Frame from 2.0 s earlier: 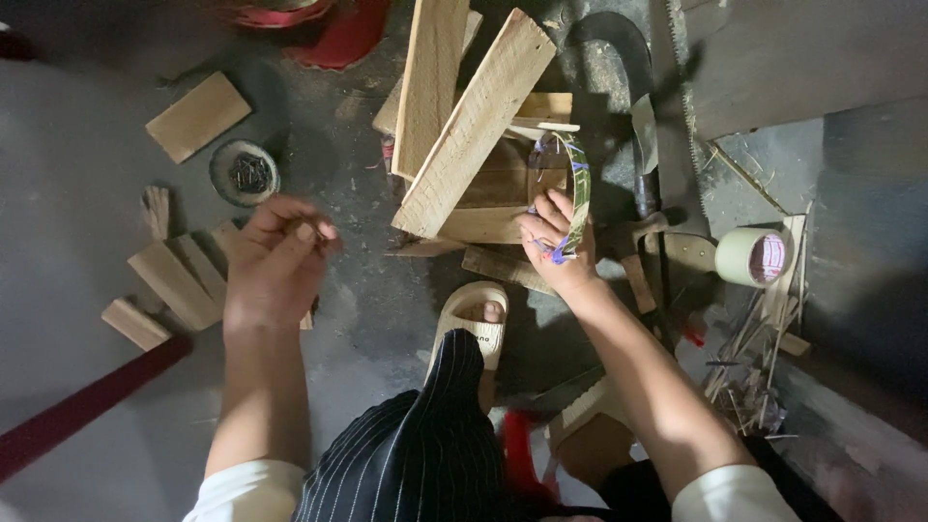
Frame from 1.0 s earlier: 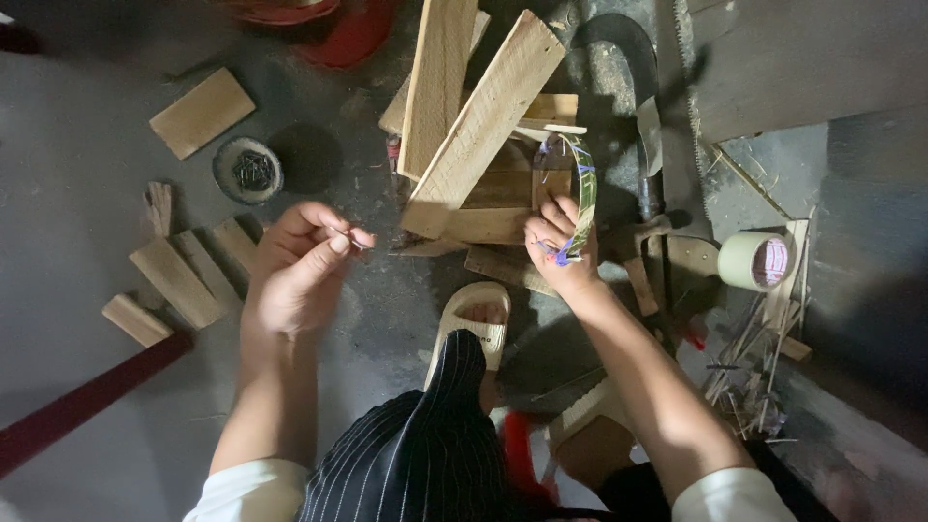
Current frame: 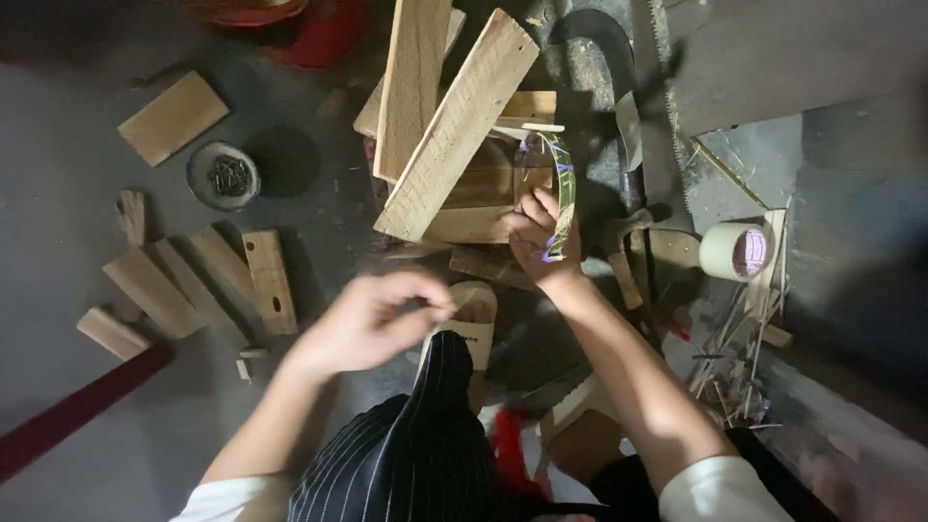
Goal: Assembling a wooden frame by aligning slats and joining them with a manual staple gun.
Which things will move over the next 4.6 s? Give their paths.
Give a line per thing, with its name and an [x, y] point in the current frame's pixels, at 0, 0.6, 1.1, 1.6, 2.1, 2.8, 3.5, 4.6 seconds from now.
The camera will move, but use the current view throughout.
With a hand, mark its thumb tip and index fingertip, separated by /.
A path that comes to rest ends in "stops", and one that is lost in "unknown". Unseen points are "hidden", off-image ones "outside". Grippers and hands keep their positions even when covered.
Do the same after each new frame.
left hand: [437, 315]/[451, 300] [499, 248]/[501, 233] [502, 248]/[500, 231] [500, 248]/[502, 230] [521, 211]/[517, 207] [502, 213]/[504, 208] [503, 206]/[508, 199] [498, 206]/[507, 177]
right hand: [506, 229]/[504, 220] [514, 229]/[511, 213] [521, 230]/[513, 219] [523, 236]/[512, 228] [527, 241]/[524, 238] [535, 279]/[537, 239] [515, 262]/[521, 240] [511, 265]/[522, 243]

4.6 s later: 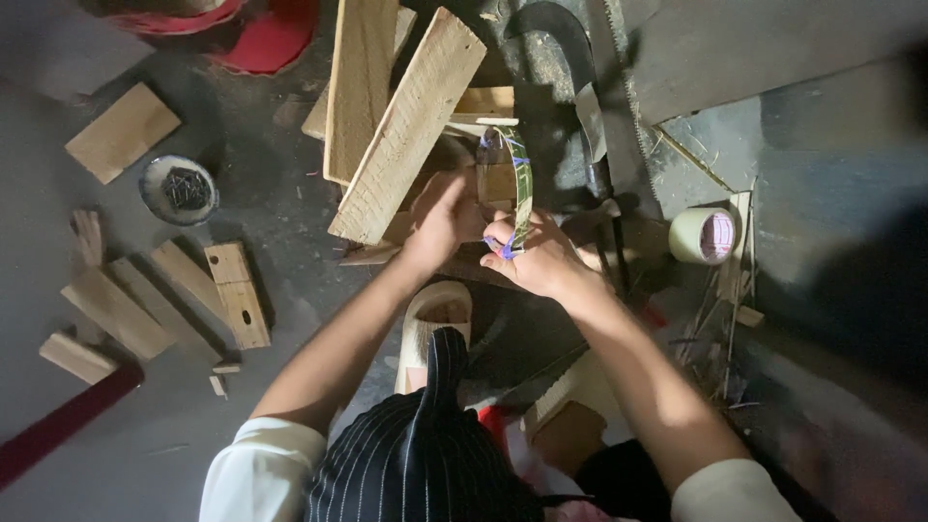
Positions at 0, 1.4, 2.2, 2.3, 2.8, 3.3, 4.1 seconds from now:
green and blue patterned strap loop: [522, 186] [527, 167] [537, 158] [536, 157] [536, 156] [539, 162] [537, 182]
left hand: [465, 201]/[472, 172] [470, 213]/[477, 209] [484, 222]/[485, 201] [485, 219]/[484, 201] [486, 216]/[487, 203] [481, 214]/[491, 199] [478, 214]/[478, 210]
right hand: [480, 260]/[491, 237] [500, 228]/[494, 203] [487, 204]/[481, 185] [486, 207]/[479, 188] [485, 210]/[481, 187] [485, 201]/[485, 186] [502, 227]/[487, 202]

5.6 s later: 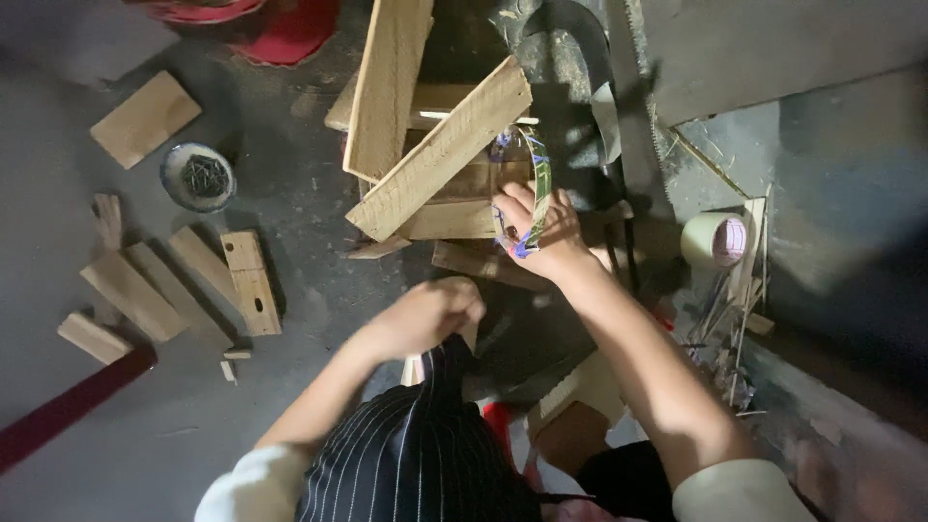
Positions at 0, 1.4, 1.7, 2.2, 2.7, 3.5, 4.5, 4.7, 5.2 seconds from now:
left hand: [465, 306]/[469, 310] [389, 273]/[384, 276] [488, 208]/[475, 214] [495, 193]/[476, 171] [493, 189]/[494, 171] [486, 183]/[487, 170] [511, 176]/[503, 177] [505, 185]/[501, 181] [502, 187]/[500, 181]
right hand: [504, 236]/[496, 200] [503, 233]/[499, 205] [502, 244]/[493, 207] [500, 234]/[499, 206] [503, 233]/[501, 210] [504, 237]/[506, 223] stops

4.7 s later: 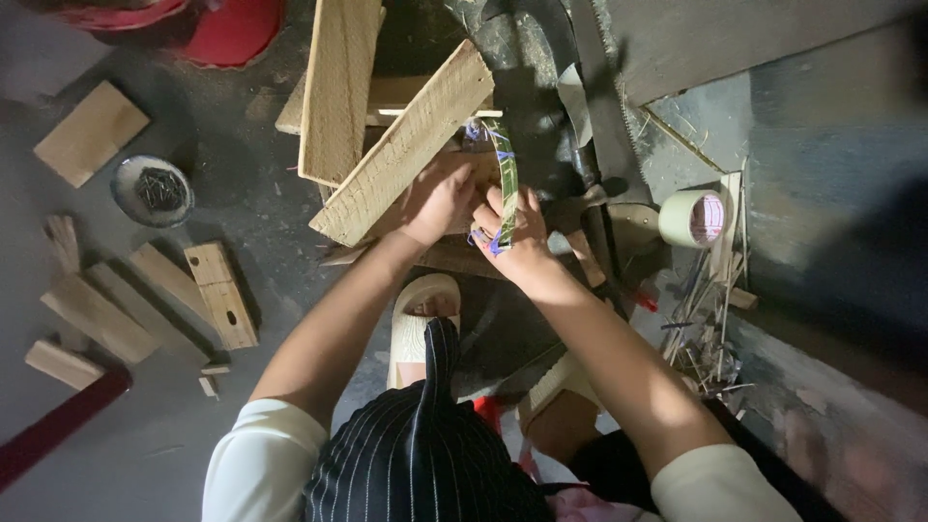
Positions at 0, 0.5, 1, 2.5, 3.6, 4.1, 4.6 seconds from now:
claw hammer with wooden handle: [577, 241] [577, 241] [577, 241] [577, 242] [547, 197] [542, 199] [539, 206]
left hand: [479, 176]/[475, 171] [477, 178]/[474, 172] [487, 186]/[484, 177] [467, 176]/[471, 164] [475, 187]/[476, 165] [467, 191]/[479, 163] [475, 179]/[479, 156]
right hand: [476, 222]/[485, 222] [476, 223]/[481, 216] [477, 223]/[482, 216] [571, 259]/[593, 238] [546, 219]/[542, 217] [538, 226]/[537, 220] [538, 226]/[542, 223]

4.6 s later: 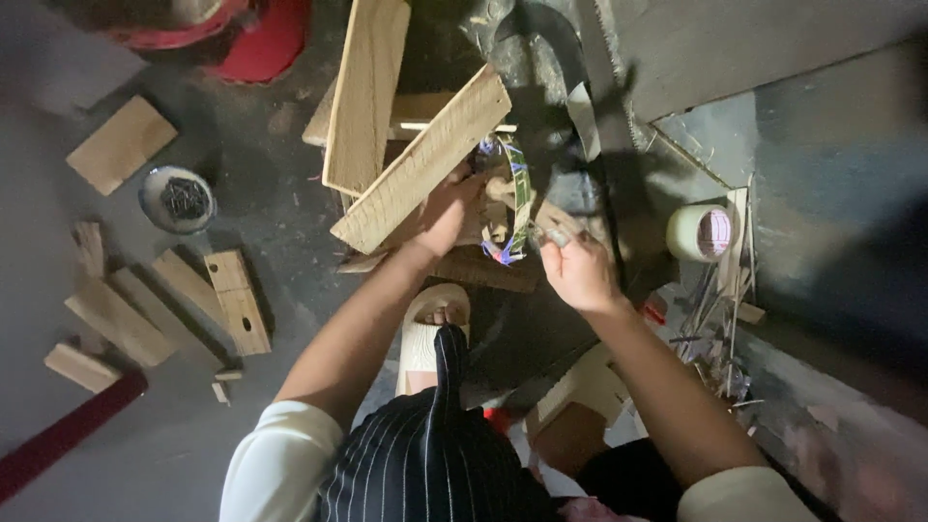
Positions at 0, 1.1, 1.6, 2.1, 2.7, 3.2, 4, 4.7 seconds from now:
left hand: [486, 191]/[490, 168] [482, 152]/[484, 147] [486, 157]/[482, 146] [445, 226]/[442, 204] [435, 260]/[431, 232] [484, 212]/[480, 183] [493, 184]/[494, 165] [468, 220]/[476, 199]

